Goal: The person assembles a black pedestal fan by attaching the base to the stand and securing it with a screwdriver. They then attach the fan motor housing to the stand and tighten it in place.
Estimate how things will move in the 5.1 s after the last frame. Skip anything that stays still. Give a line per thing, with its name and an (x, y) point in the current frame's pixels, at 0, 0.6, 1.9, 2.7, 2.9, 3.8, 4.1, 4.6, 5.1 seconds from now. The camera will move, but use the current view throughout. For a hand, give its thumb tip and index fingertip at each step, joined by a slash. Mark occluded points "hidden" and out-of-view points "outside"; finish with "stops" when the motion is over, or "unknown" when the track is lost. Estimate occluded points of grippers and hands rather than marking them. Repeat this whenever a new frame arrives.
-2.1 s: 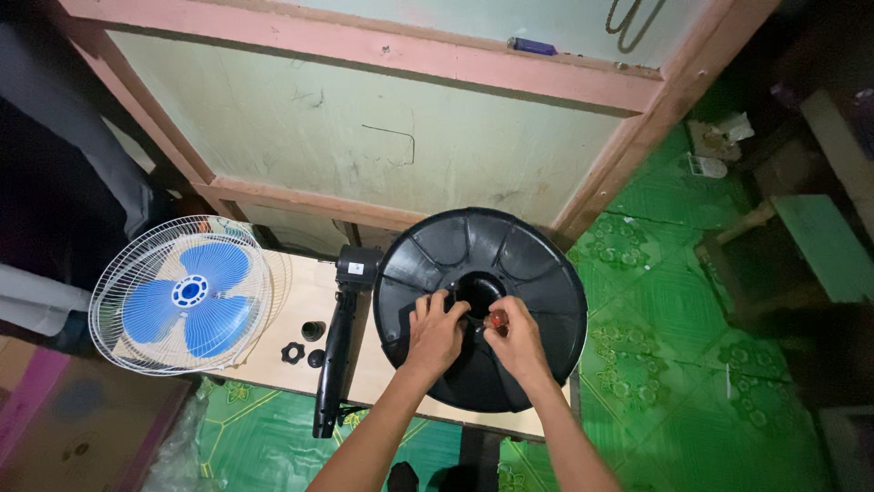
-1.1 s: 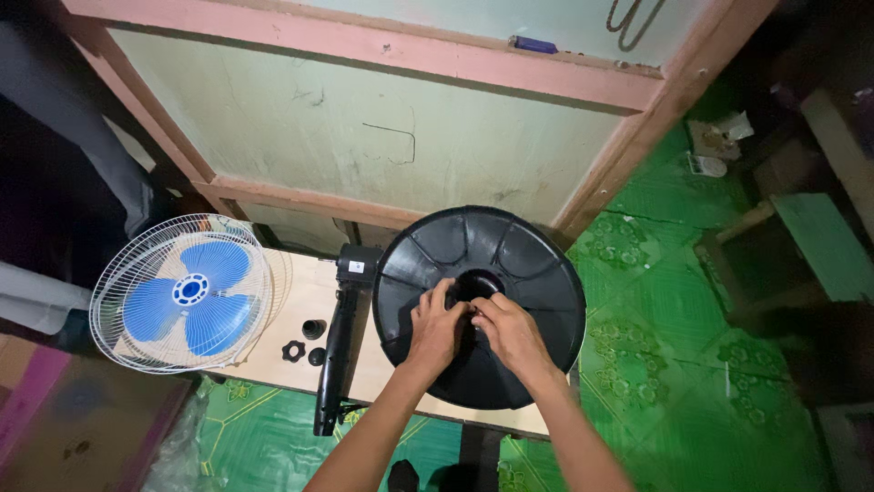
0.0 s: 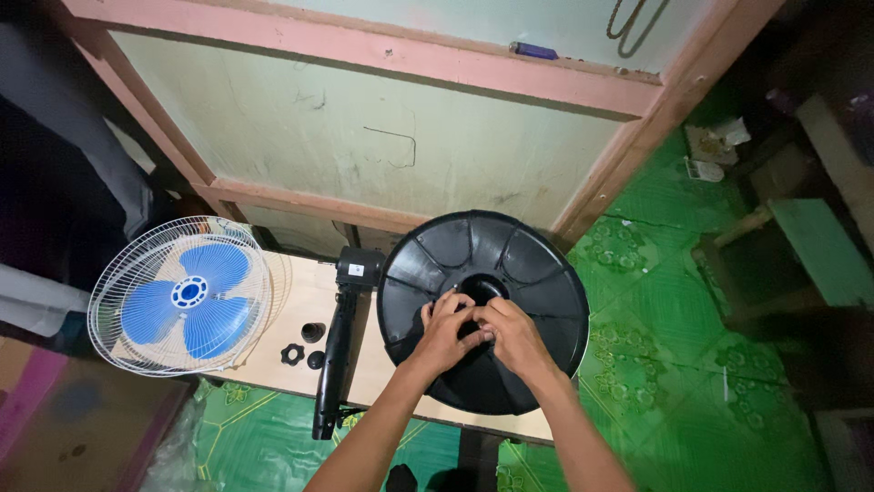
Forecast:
left hand: (489, 337)/(481, 318) (482, 332)/(480, 320) (475, 328)/(479, 314) stops
right hand: (489, 328)/(478, 318) (472, 316)/(494, 313) (497, 321)/(485, 312) (471, 310)/(495, 306) (472, 309)/(494, 306) (477, 317)/(486, 308) (486, 317)/(485, 311) (490, 321)/(480, 311) (481, 319)/(483, 297)

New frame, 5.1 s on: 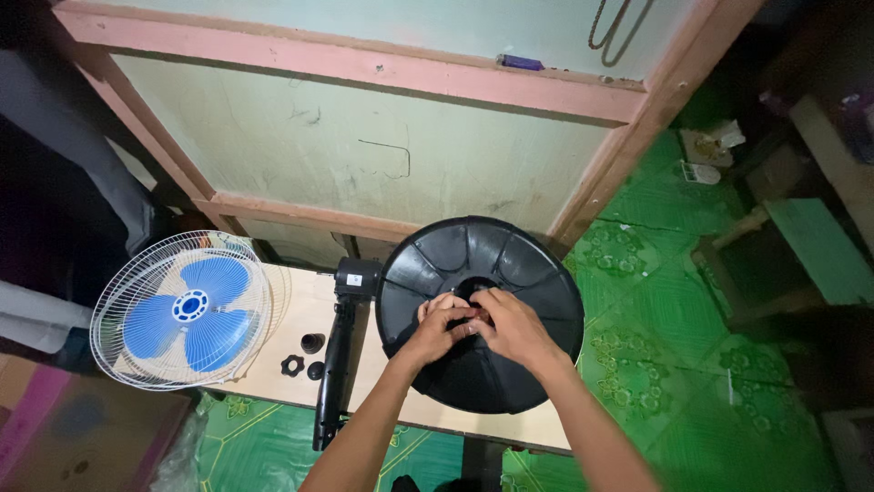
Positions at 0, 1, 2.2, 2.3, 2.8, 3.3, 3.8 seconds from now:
right hand: (475, 323)/(476, 301) (480, 323)/(483, 316) (477, 324)/(482, 313) (473, 328)/(485, 315) (473, 318)/(491, 318) (486, 328)/(485, 318) (493, 331)/(482, 318)

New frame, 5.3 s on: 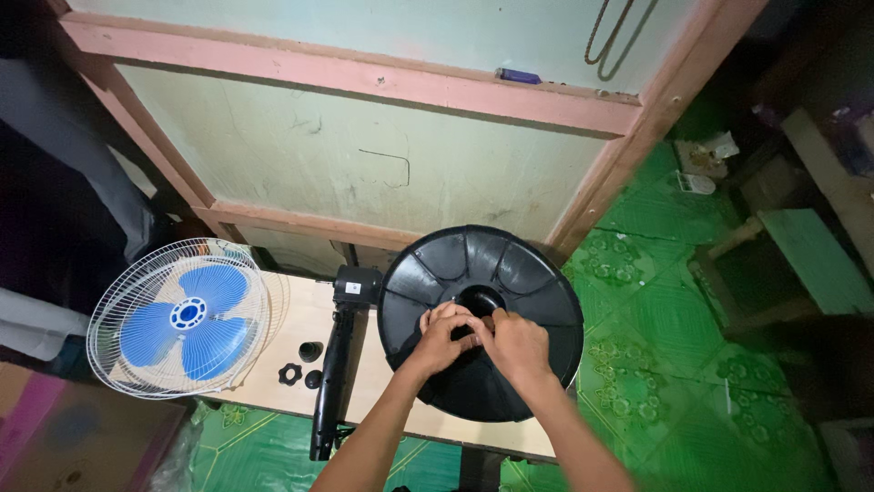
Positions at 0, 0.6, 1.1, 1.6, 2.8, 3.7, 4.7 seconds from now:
right hand: (472, 320)/(496, 330) (478, 317)/(499, 328) (474, 322)/(494, 327) (479, 328)/(493, 326) (496, 341)/(490, 332) (502, 340)/(474, 324) (473, 320)/(500, 326)

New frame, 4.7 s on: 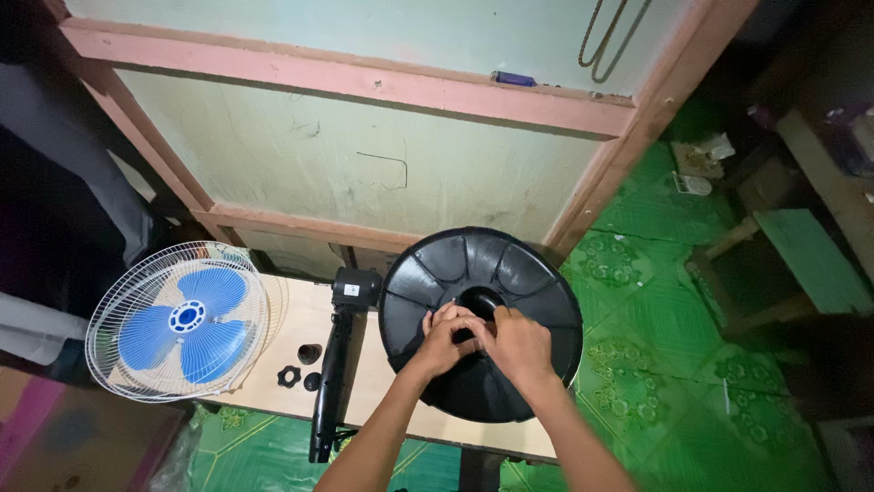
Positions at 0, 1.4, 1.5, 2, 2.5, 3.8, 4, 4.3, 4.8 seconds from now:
right hand: (471, 321)/(498, 327) (476, 328)/(493, 323) (477, 329)/(494, 324) (481, 333)/(491, 326) (487, 333)/(482, 326) (464, 328)/(493, 326) (464, 323)/(496, 325) (470, 320)/(496, 328) (473, 321)/(492, 331)

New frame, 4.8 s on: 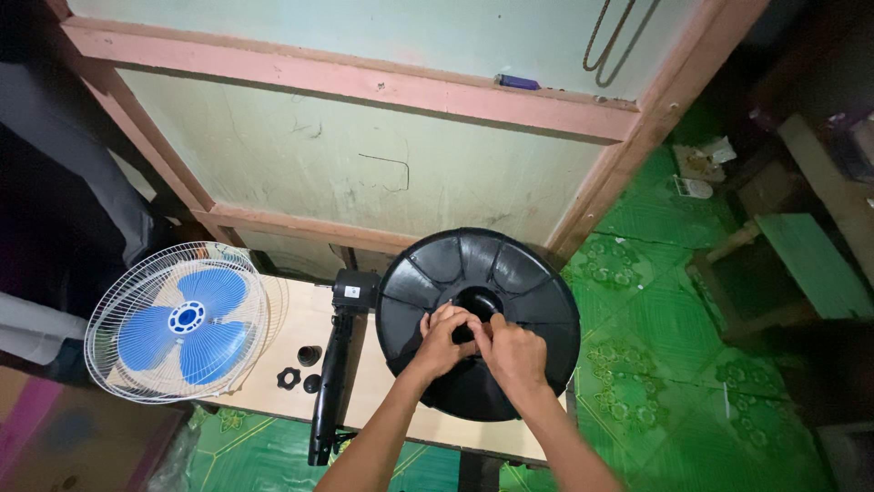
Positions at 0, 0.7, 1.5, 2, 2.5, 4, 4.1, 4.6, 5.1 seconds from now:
red-handled screwdriver: (486, 331) (483, 332) (484, 334) (482, 335) (482, 336) (500, 343) (503, 345) (510, 366) hidden
left hand: (479, 349)/(477, 327) (470, 351)/(474, 328) (471, 352)/(476, 332) (471, 349)/(472, 326) (466, 350)/(475, 335) (467, 350)/(473, 338) (464, 348)/(473, 338) (452, 343)/(471, 331) (451, 343)/(470, 328)
right hand: (473, 324)/(493, 334) (479, 330)/(490, 328) (490, 339)/(481, 323) (484, 339)/(479, 329) (492, 340)/(481, 328) (515, 329)/(505, 325) (520, 326)/(509, 328) (496, 339)/(497, 343) (480, 344)/(492, 342)

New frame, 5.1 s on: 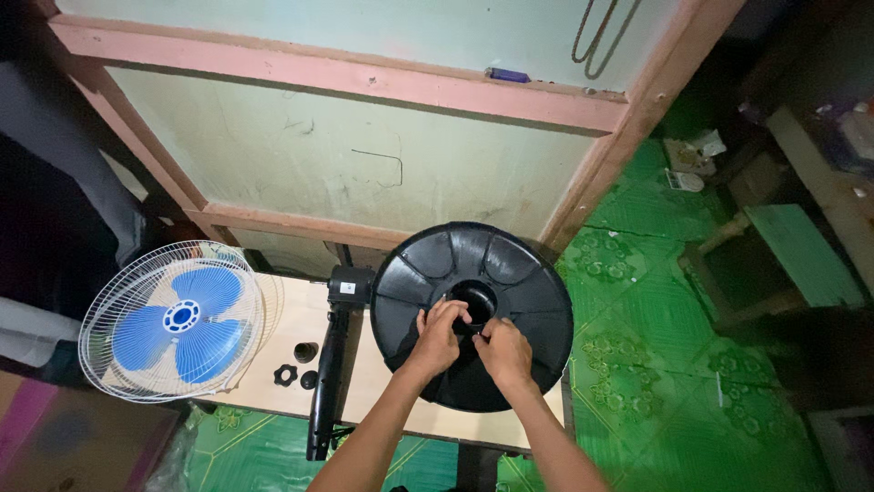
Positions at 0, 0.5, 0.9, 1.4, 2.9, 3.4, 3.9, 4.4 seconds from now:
right hand: (475, 336)/(487, 334) (478, 332)/(488, 335) (477, 331)/(486, 332) (475, 330)/(484, 331) (479, 353)/(486, 348) (480, 352)/(485, 347) (481, 328)/(488, 313) (471, 326)/(472, 324)

